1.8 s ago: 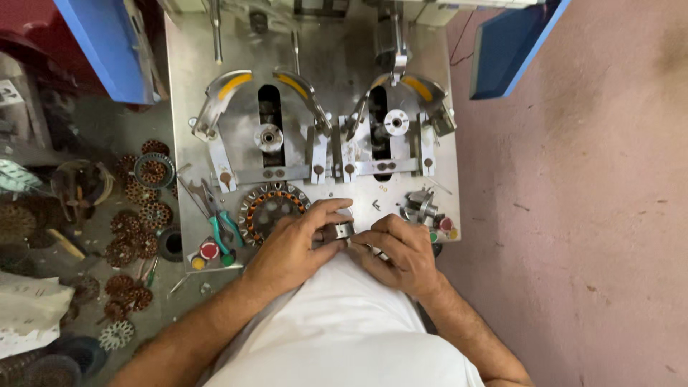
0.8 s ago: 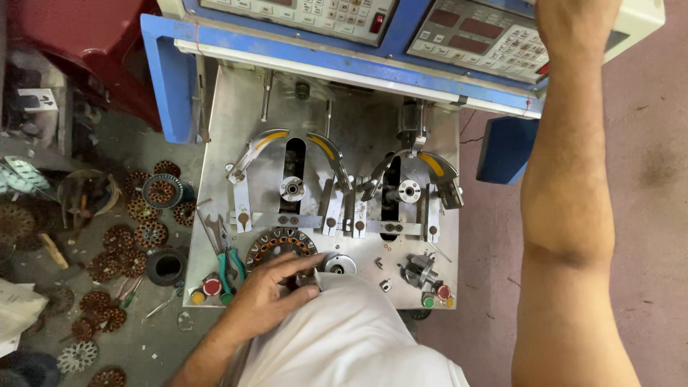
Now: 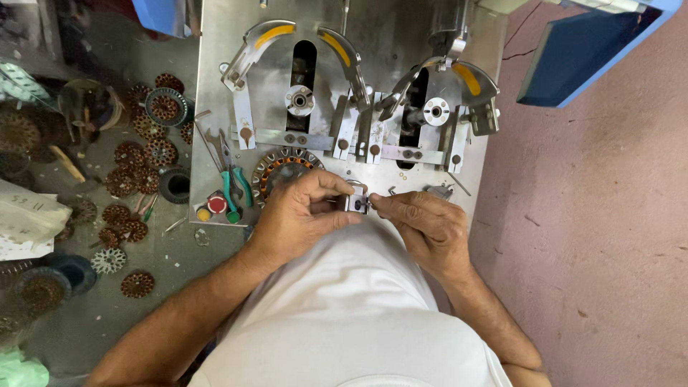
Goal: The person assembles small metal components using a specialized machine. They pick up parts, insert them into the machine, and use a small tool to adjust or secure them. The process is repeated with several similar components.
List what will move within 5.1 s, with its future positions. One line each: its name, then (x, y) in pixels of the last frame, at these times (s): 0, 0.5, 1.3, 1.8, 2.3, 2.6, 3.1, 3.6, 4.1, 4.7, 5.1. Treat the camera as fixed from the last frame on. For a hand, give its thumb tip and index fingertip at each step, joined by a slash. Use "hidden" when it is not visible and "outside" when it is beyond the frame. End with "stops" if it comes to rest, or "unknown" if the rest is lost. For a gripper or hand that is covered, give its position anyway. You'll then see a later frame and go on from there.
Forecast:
small steel block: (353, 202) (351, 207) (346, 222) (344, 221) (346, 220) (345, 220) (347, 223) (352, 229) (354, 228) (361, 231) (370, 215)
dark L-shaped hex key: (373, 202) (369, 207) (363, 215) (375, 219) (384, 210) (382, 215) (402, 193) (385, 204) (414, 192) hidden hidden
slotted steel bracket: (360, 203) (358, 206) (354, 224) (352, 224) (355, 222) (354, 223) (354, 224) (360, 230) (383, 214) (403, 234) (408, 235)
left hand: (355, 220)/(350, 191) (356, 221)/(355, 191) (354, 242)/(355, 215) (354, 239)/(356, 213) (355, 239)/(357, 212) (355, 239)/(355, 212) (356, 241)/(361, 216) (360, 246)/(366, 220) (355, 245)/(361, 201) (360, 248)/(364, 223) (368, 226)/(371, 213)
right hand: (388, 211)/(378, 198) (392, 222)/(374, 202) (370, 210)/(369, 203) (396, 221)/(404, 210) (377, 221)/(380, 207) (376, 221)/(377, 195) (414, 189)/(412, 168) (374, 206)/(369, 213) (396, 197)/(392, 201) (417, 224)/(414, 229) (419, 226)/(417, 233)

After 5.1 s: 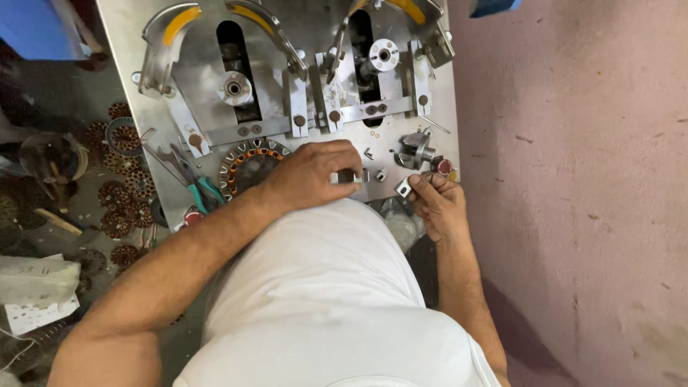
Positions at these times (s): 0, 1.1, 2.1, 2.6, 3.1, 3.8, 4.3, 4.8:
small steel block: (355, 176) (361, 144) hidden hidden hidden hidden hidden (354, 176)
slotted steel bracket: (404, 188) (391, 171) (382, 173) (372, 170) (369, 162) (392, 176) (367, 183) (322, 167)
slotted steel bracket: (381, 175) (381, 175) hidden hidden (363, 167) (376, 182) stops
left hand: (354, 188)/(355, 175) (341, 148)/(351, 144) (374, 183)/(377, 164) (361, 176)/(365, 161) (353, 168)/(359, 163) (349, 176)/(349, 166) (357, 189)/(364, 173) (317, 168)/(324, 156)
right hand: (415, 177)/(413, 184) (401, 167)/(397, 175) (392, 168)/(389, 179) (376, 172)/(376, 169) (369, 172)/(372, 171) (402, 178)/(401, 179) (380, 182)/(377, 185) (399, 191)/(399, 182)

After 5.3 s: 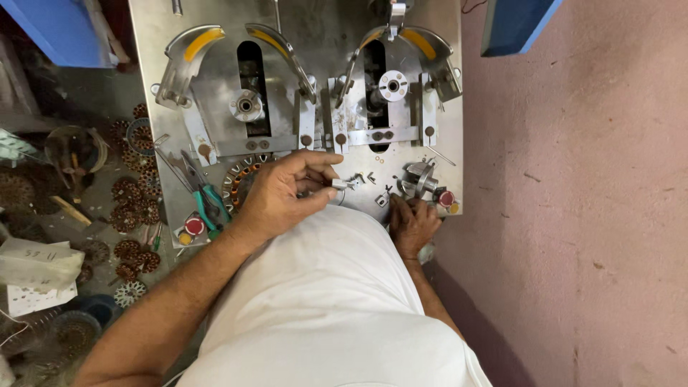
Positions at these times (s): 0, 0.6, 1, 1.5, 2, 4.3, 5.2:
dark L-shaped hex key: hidden (392, 197) (408, 136) stops
slotted steel bracket: (340, 184) (350, 186) (338, 175) (329, 173) (346, 173) (307, 184) (319, 146)
round steel fixture with block: hidden hidden hidden hidden hidden (520, 187) (354, 224)
left hand: (332, 195)/(340, 160) (337, 193)/(349, 161) (332, 190)/(340, 171) (318, 180)/(325, 161) (339, 180)/(347, 161) (305, 181)/(317, 175) (325, 151)/(329, 146)
right hand: (392, 202)/(395, 196) (393, 201)/(397, 193) (419, 183)/(423, 175) (659, 88)/outside (544, 94)/(641, 8) (562, 186)/(560, 165) (365, 238)/(359, 216)

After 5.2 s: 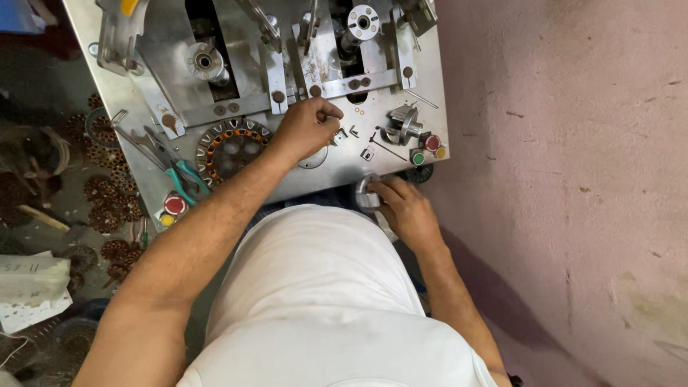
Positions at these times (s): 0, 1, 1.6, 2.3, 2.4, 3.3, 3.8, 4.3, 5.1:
dark L-shaped hex key: (388, 148) (388, 148) (388, 148) (388, 148) (388, 148) (388, 148) (388, 148) (455, 31) (417, 52)
round steel fixture with block: (368, 193) (333, 159) (377, 140) (372, 132) (373, 132) (378, 127) (383, 120) (362, 109) (362, 109)
round steel fixture with curved jaws: (403, 125) (403, 125) (571, 113) (526, 349) (514, 360) (516, 353) (536, 340) stops
left hand: (335, 124)/(338, 118) (332, 171)/(314, 167) (385, 159)/(371, 138) (372, 151)/(360, 131) (375, 150)/(363, 130) (385, 146)/(373, 123) (391, 136)/(380, 112) (321, 122)/(329, 107) (324, 123)/(331, 103)
right hand: (379, 207)/(372, 185) (364, 153)/(376, 128) (450, 110)/(469, 105) (486, 336)/(492, 346) (482, 349)/(485, 362) (503, 348)/(495, 355) (474, 254)/(491, 253) (404, 106)/(406, 93) (396, 113)/(405, 111)

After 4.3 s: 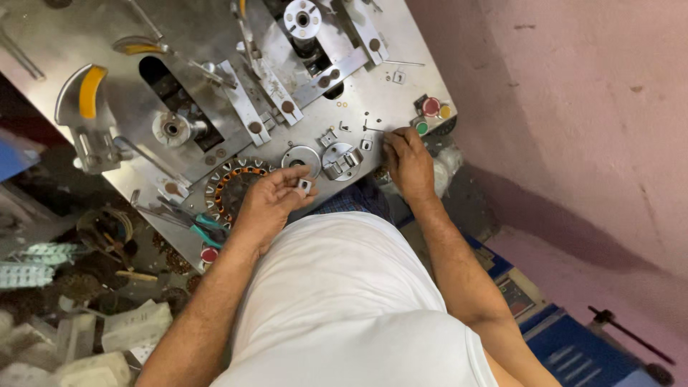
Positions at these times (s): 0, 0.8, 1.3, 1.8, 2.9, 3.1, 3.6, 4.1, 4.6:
small steel block: (328, 139) (328, 139) (328, 139) (328, 139) (355, 119) (403, 161) (476, 238) hidden hidden
dark L-shaped hex key: (377, 130) (379, 146) (391, 142) (403, 138) (435, 137) (444, 171) hidden hidden hidden
slotted steel bracket: (304, 186) (307, 183) (348, 192) (388, 154) (403, 91) stops
left hand: (303, 190)/(309, 172) (305, 193)/(309, 170) (344, 198)/(338, 178) (339, 163)/(330, 155) (359, 134)/(361, 113) (406, 159)/(416, 132) (484, 246)/(520, 217) (464, 231)/(481, 208) (400, 184)/(410, 165)
right hand: (386, 148)/(385, 136) (383, 153)/(391, 149) (360, 202)/(353, 180) (391, 165)/(394, 148) (415, 157)/(417, 144) (430, 169)/(434, 151) (490, 251)/(503, 247) (561, 321)/(558, 324) (539, 310)/(541, 311)

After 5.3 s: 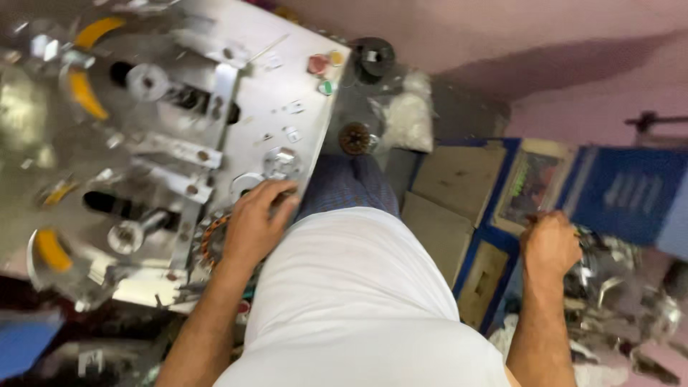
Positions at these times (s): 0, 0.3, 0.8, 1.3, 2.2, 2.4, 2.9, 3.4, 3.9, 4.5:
dark L-shaped hex key: hidden hidden hidden hidden (171, 268) (163, 269) (151, 278) (151, 278) (151, 278) hidden
slotted steel bracket: (292, 134) (292, 134) (280, 157) hidden hidden hidden (175, 260) (175, 260) (175, 260) hidden
round steel fixture with block: (282, 163) (282, 163) (272, 179) (277, 191) (235, 362) (228, 353) (196, 349) (195, 322) (205, 275) (236, 240)
long silver hex key: (269, 47) (269, 47) (269, 47) (269, 47) (269, 47) (269, 47) (269, 47) (263, 100) (257, 162) (198, 271)
left hand: (294, 201)/(292, 185) (276, 201)/(266, 187) (272, 208)/(251, 190) (266, 210)/(253, 202) (221, 383)/(209, 346) (202, 386)/(206, 335) (105, 342)/(190, 337) (109, 305)/(178, 297) (117, 266)/(167, 259) (141, 243)/(191, 235)
right hand: (529, 219)/(542, 222) (375, 191)/(374, 171) (292, 172)/(283, 163) (278, 203)/(262, 184) (274, 220)/(267, 218) (268, 223)/(266, 221) (294, 165)/(293, 161) (300, 132)/(299, 118) (265, 169)/(253, 164) (215, 267)/(179, 282)

